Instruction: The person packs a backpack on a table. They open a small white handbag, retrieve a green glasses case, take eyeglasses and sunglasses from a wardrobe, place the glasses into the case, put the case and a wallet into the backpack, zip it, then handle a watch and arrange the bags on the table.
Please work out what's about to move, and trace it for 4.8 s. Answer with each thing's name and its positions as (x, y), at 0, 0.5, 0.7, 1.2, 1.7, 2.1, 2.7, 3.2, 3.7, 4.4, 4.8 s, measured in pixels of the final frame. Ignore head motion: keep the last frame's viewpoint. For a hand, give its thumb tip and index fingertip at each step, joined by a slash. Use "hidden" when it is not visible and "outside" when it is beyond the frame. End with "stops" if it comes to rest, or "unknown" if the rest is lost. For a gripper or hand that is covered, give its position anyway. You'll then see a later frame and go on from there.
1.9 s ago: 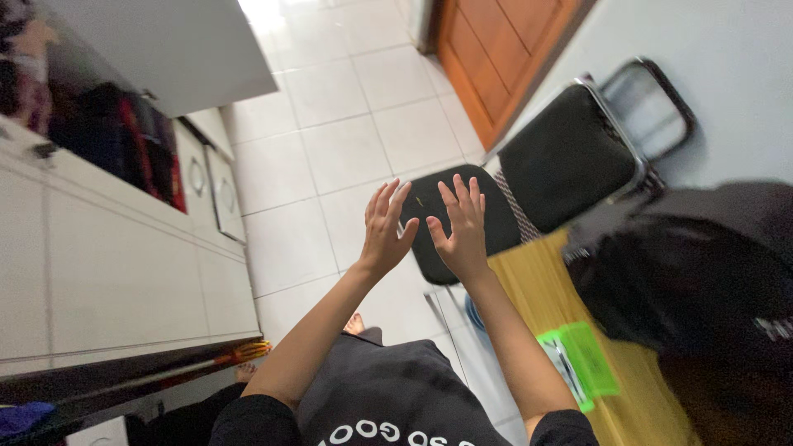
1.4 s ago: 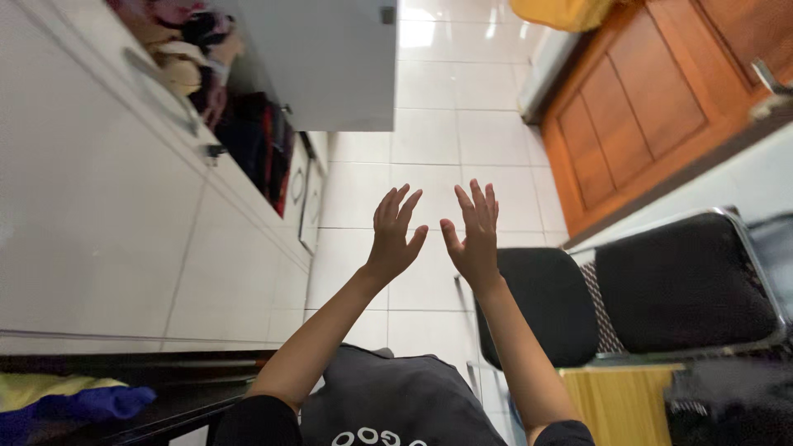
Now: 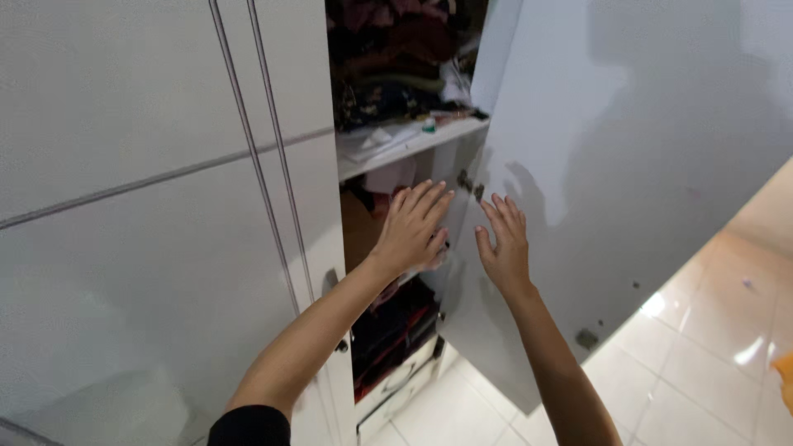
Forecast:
pink-tinted sunglasses: (454, 115) (454, 115) (454, 115) (453, 95) (470, 85) (486, 119) (502, 239) (497, 314) (505, 400) outside outside
left hand: (442, 230)/(448, 194) (432, 142)/(438, 104) (438, 134)/(437, 95) (444, 135)/(439, 99) (445, 136)/(438, 108) (457, 140)/(459, 124) (483, 249)/(491, 235) (490, 320)/(506, 314) (502, 417)/(514, 403) outside outside
right hand: (479, 227)/(483, 203) (477, 111)/(482, 95) (473, 94)/(475, 77) (476, 89)/(472, 82) (498, 86)/(495, 80) (512, 134)/(509, 128) (514, 269)/(518, 256) (491, 354)/(500, 335) outside/(494, 438) outside outside

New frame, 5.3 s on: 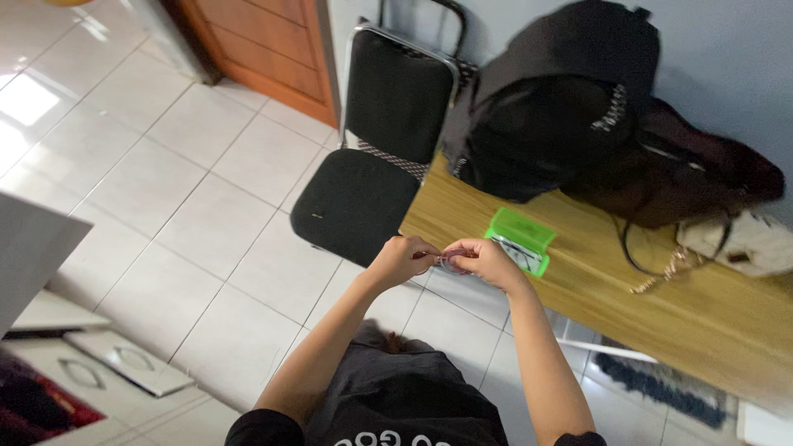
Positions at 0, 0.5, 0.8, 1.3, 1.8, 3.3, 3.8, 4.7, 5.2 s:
pink-tinted sunglasses: (445, 258) (513, 278) (547, 286) (528, 262) (524, 263) hidden hidden hidden hidden
left hand: (434, 260)/(438, 254) (488, 263)/(491, 256) (484, 260)/(488, 251) (485, 267)/(486, 253) (498, 263)/(500, 240) (494, 257)/(492, 230) (496, 255)/(501, 231) (460, 180)/(462, 166) (474, 149)/(472, 133)
right hand: (451, 260)/(443, 256) (527, 285)/(523, 280) (562, 297)/(557, 293) (545, 268)/(543, 264) (537, 270)/(540, 265) (541, 274)/(553, 249) (538, 279)/(550, 253) (486, 192)/(488, 181) (464, 172)/(459, 178)

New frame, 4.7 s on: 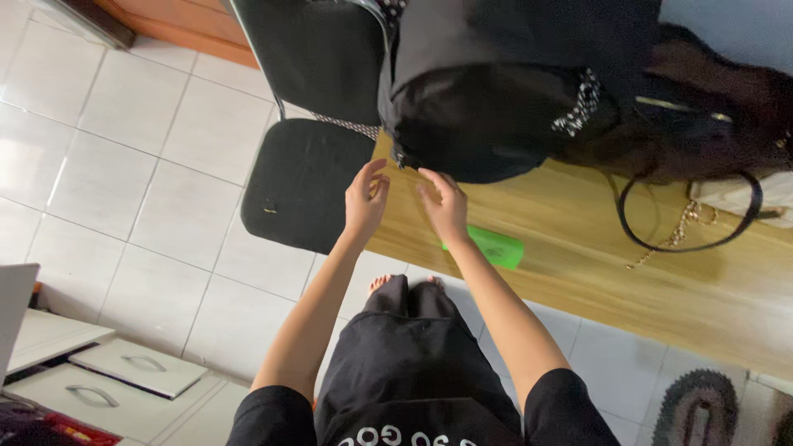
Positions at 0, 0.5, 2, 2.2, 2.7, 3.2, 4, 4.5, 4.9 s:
green glasses case: (492, 247) (492, 247) (492, 247) (473, 238) (492, 227) (484, 169) (446, 159) (449, 163) (453, 163)
black backpack: (508, 87) (508, 87) (508, 87) (508, 87) (508, 87) (495, 78) (499, 76) (501, 78) (499, 84)
left hand: (385, 181)/(383, 162) (393, 138)/(386, 116) (395, 154)/(392, 150) (421, 181)/(426, 160) (428, 190)/(435, 171) (423, 187)/(436, 169) (418, 192)/(422, 177) (423, 194)/(426, 173) (433, 187)/(429, 160)
right hand: (421, 189)/(422, 172) (396, 156)/(392, 163) (487, 236)/(505, 206) (482, 255)/(490, 225) (500, 252)/(512, 222) (510, 193)/(503, 157) (453, 177)/(457, 145) (467, 178)/(467, 165) (497, 183)/(504, 180)

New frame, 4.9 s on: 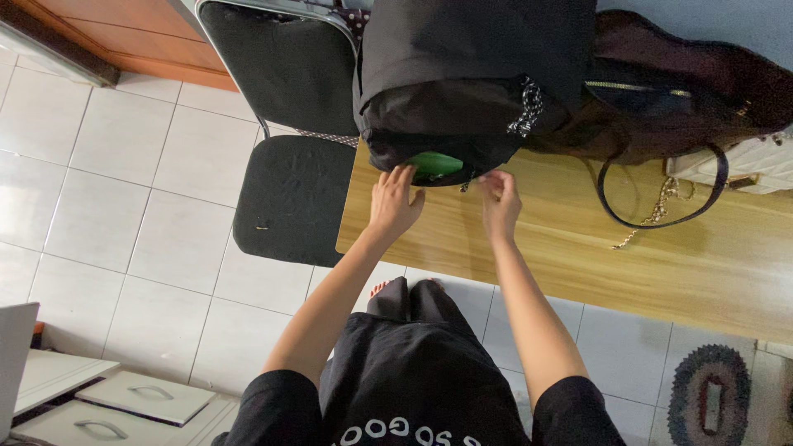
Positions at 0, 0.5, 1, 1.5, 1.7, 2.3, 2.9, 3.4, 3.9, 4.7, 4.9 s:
black backpack: (468, 87) (466, 83) (464, 85) (459, 82) (461, 77) (468, 74) (478, 70) (453, 43) stops
left hand: (418, 192)/(411, 166) (411, 160)/(402, 155) (413, 188)/(402, 176) (466, 180)/(466, 181) (463, 181)/(464, 178) (416, 175)/(419, 178) (352, 153)/(357, 156) (357, 187)/(348, 172) (313, 241)/(293, 223) outside outside
right hand: (480, 181)/(488, 177) (461, 181)/(459, 182) (465, 183)/(468, 197) (467, 203)/(467, 195) (490, 165)/(483, 171) (484, 147)/(481, 155) (489, 152)/(489, 162) (467, 170)/(466, 175) (354, 220)/(345, 197) outside outside

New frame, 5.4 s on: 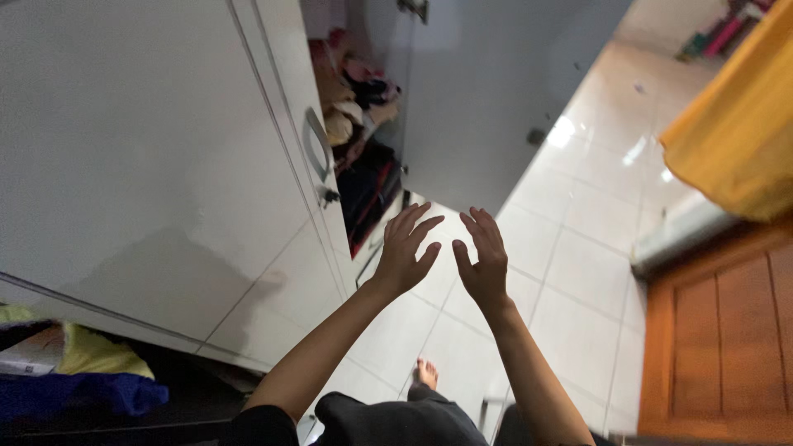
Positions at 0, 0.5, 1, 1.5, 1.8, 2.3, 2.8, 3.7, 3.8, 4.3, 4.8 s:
wristwatch with brown strap: hidden hidden hidden hidden hidden outside outside (484, 33) (489, 55) (476, 80) (464, 89)
white wardrobe door with mirror: (496, 87) (496, 87) (496, 87) (496, 87) (496, 87) (496, 87) (496, 87) (496, 87) (496, 87) (496, 87) outside
left hand: (438, 246)/(441, 218) (432, 136)/(428, 110) (374, 20)/outside outside outside outside outside (482, 37)/(482, 43) (482, 62)/(483, 66) (474, 75)/(479, 74) (460, 82)/(465, 79)
right hand: (456, 239)/(462, 217) (446, 130)/(444, 108) outside outside outside outside outside (498, 15)/(496, 15) (504, 39)/(502, 35) (559, 51)/(581, 36) (569, 53)/(566, 51)

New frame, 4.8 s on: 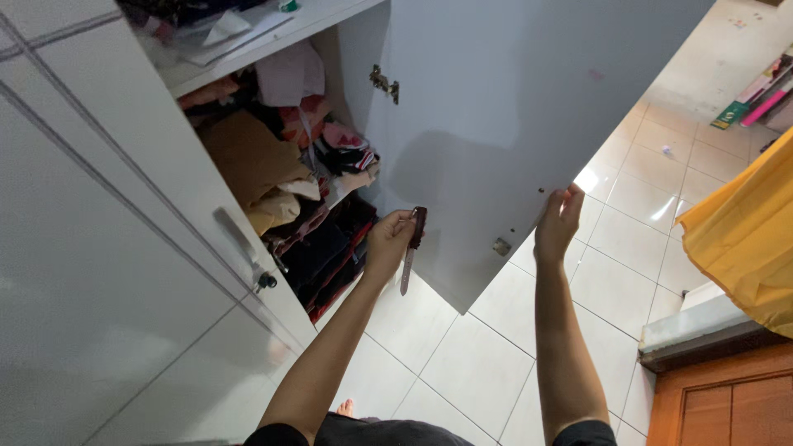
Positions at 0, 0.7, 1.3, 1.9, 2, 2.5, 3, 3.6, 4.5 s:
wristwatch with brown strap: (418, 228) (293, 268) (197, 322) (226, 340) (244, 346) (330, 436) outside outside outside
white wardrobe door with mirror: (514, 130) (297, 178) (179, 189) (249, 230) (249, 230) (249, 230) (249, 230) (249, 230) hidden
left hand: (412, 219)/(421, 215) (285, 257)/(295, 251) (184, 319)/(200, 305) (214, 342)/(228, 323) (231, 350)/(245, 332) (317, 435)/(339, 410) outside outside outside
right hand: (559, 190)/(557, 184) (352, 264)/(362, 233) (223, 269)/(206, 227) (249, 317)/(252, 293) (263, 338)/(258, 325) outside/(340, 422) outside outside outside

